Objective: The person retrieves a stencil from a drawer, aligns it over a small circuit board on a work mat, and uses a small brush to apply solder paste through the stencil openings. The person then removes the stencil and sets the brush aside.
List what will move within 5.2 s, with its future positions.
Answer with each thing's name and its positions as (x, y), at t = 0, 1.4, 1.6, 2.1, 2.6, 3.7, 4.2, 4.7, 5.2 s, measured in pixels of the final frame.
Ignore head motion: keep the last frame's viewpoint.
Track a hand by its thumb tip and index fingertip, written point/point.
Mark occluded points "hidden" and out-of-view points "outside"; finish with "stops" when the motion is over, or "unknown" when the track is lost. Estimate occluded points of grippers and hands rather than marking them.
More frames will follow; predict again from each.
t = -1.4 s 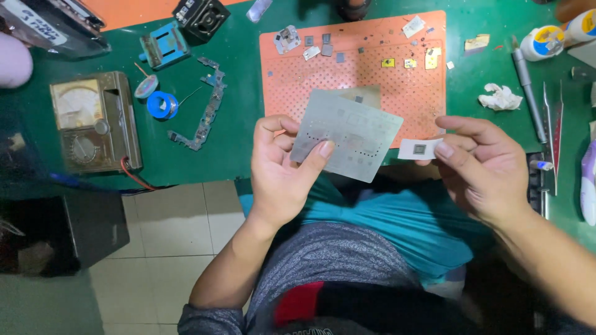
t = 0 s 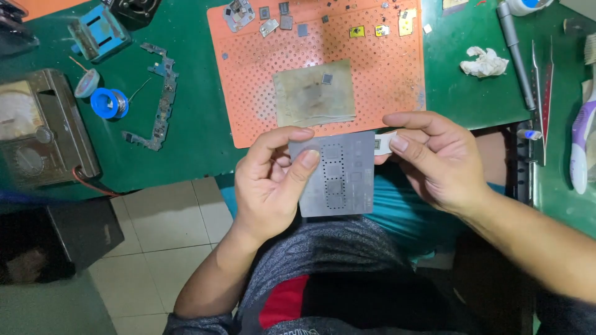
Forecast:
metal reballing stencil: (333, 174) (368, 183) (367, 182) (366, 182) (366, 182) (365, 182) (364, 184) (364, 184) (339, 184)
left hand: (313, 156)/(308, 138) (352, 164)/(347, 151) (352, 164)/(347, 151) (351, 164)/(346, 151) (351, 164)/(345, 151) (351, 165)/(345, 151) (349, 167)/(345, 153) (348, 168)/(345, 154) (313, 159)/(306, 144)
right hand: (396, 143)/(387, 121) (397, 159)/(375, 141) (395, 160)/(373, 141) (394, 160)/(373, 141) (393, 160)/(373, 142) (393, 159)/(373, 143) (394, 164)/(373, 141) (393, 165)/(374, 141) (391, 153)/(377, 130)

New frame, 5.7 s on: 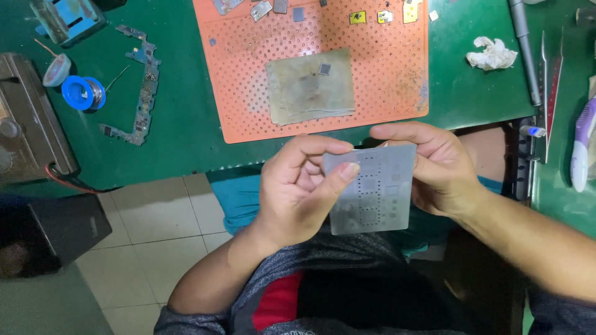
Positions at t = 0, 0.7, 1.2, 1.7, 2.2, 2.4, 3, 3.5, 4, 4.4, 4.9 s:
metal reballing stencil: (369, 189) (313, 172) (360, 186) (373, 187) stops
left hand: (350, 168)/(343, 150) (284, 150)/(274, 136) (340, 163)/(335, 149) (355, 163)/(353, 152) (355, 165)/(352, 153) (354, 165)/(351, 153) (356, 166)/(351, 153) (354, 168)/(349, 155) stops
right hand: (396, 154)/(378, 133) (396, 156)/(380, 130) (393, 154)/(376, 133) (402, 162)/(378, 138) (401, 161)/(379, 140) (401, 162)/(380, 141) (400, 161)/(380, 141) (401, 166)/(380, 145) (400, 166)/(379, 145) (398, 167)/(377, 146) (409, 153)/(378, 144)

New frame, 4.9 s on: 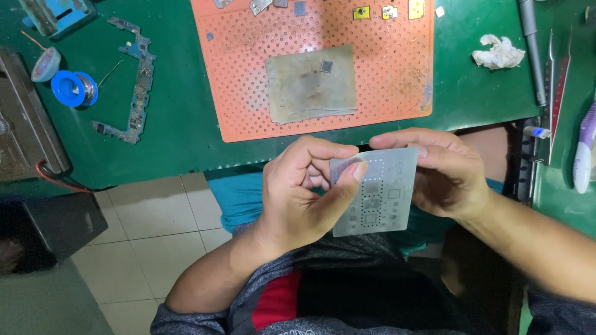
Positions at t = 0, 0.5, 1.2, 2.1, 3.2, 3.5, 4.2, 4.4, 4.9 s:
metal reballing stencil: (372, 193) (381, 186) (437, 267) (375, 236) (328, 112) (312, 77) (315, 75) (309, 81) (309, 81)
left hand: (359, 169)/(351, 158) (368, 177)/(362, 165) (422, 324)/outside (358, 261)/(367, 273) (158, 90)/(161, 90) (157, 89)/(156, 84) (322, 123)/(318, 99) (319, 121)/(314, 109) (316, 128)/(304, 140)
right hand: (412, 154)/(380, 144) (399, 187)/(388, 138) outside/(488, 332) (396, 281)/(366, 252) (341, 168)/(337, 127) (330, 120)/(328, 91) (548, 67)/(557, 66) (537, 63)/(553, 68) (586, 18)/outside

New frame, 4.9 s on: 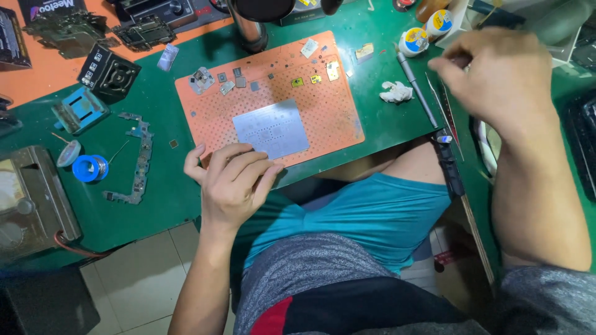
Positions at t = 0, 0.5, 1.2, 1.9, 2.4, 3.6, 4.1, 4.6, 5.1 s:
small solder paste jar with yellow and blue lid: (413, 42) (413, 42) (400, 72) (392, 196) (349, 182) (331, 192) (324, 194) stops
silver-handled scalpel: hidden hidden hidden hidden hidden (530, 30) (424, 90) (450, 60) (414, 196)
left hand: (276, 159)/(270, 169) (279, 167)/(268, 181) (367, 143)/(364, 102) (393, 226)/(398, 180) (365, 207)/(346, 173) (352, 215)/(326, 185) (343, 216)/(317, 187) (336, 213)/(309, 181) (341, 215)/(310, 181)
right hand: (435, 65)/(452, 59) (442, 44)/(451, 17) (408, 94)/(419, 51) (416, 167)/(397, 148) (508, 42)/(510, 45) (549, 35)/(550, 28) (433, 78)/(438, 70) (439, 66)/(442, 61) (393, 208)/(380, 201)

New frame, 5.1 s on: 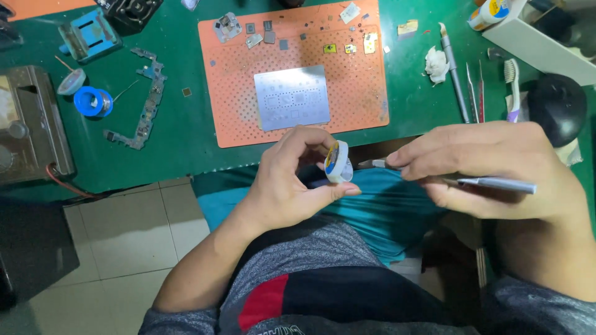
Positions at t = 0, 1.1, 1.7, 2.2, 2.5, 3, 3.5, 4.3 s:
small solder paste jar with yellow and blue lid: (339, 163) (343, 169) (345, 170) (345, 172) (345, 172) (343, 161) (380, 118) (433, 56)
silver-handled scalpel: (449, 177) (429, 166) (426, 171) (417, 169) (417, 169) (484, 156) outside (549, 57)
crumpled white tissue: (436, 65) (436, 65) (436, 65) (436, 65) (436, 65) (436, 65) (444, 69) (461, 49)
left hand: (356, 191)/(330, 148) (357, 196)/(337, 154) (359, 199)/(341, 156) (359, 199)/(340, 158) (360, 199)/(340, 158) (357, 189)/(342, 141) (421, 85)/(435, 70) (365, 128)/(384, 116)
right hand: (422, 186)/(407, 178) (400, 187)/(384, 167) (394, 186)/(383, 168) (385, 182)/(379, 168) (384, 185)/(377, 166) (439, 172)/(429, 155) outside (569, 66)/(563, 44)

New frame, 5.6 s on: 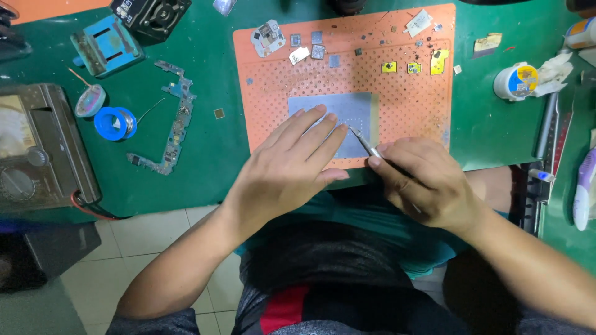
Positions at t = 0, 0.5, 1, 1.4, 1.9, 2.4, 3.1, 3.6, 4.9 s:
silver-handled scalpel: (380, 160) (411, 164) (415, 165) (416, 166) (416, 168) (416, 170) (423, 173) (426, 176) (424, 179)
left hand: (353, 172)/(341, 128) (373, 190)/(352, 127) (377, 193)/(359, 127) (370, 190)/(355, 126) (362, 195)/(352, 136) (377, 193)/(361, 125) (382, 188)/(357, 123) (366, 189)/(350, 137) (378, 206)/(367, 136)
right hand: (384, 180)/(373, 161) (408, 176)/(403, 153) (411, 176)/(406, 152) (411, 178)/(407, 152) (411, 180)/(407, 155) (412, 181)/(408, 157) (418, 181)/(411, 158) (421, 188)/(413, 163) (420, 184)/(412, 167)

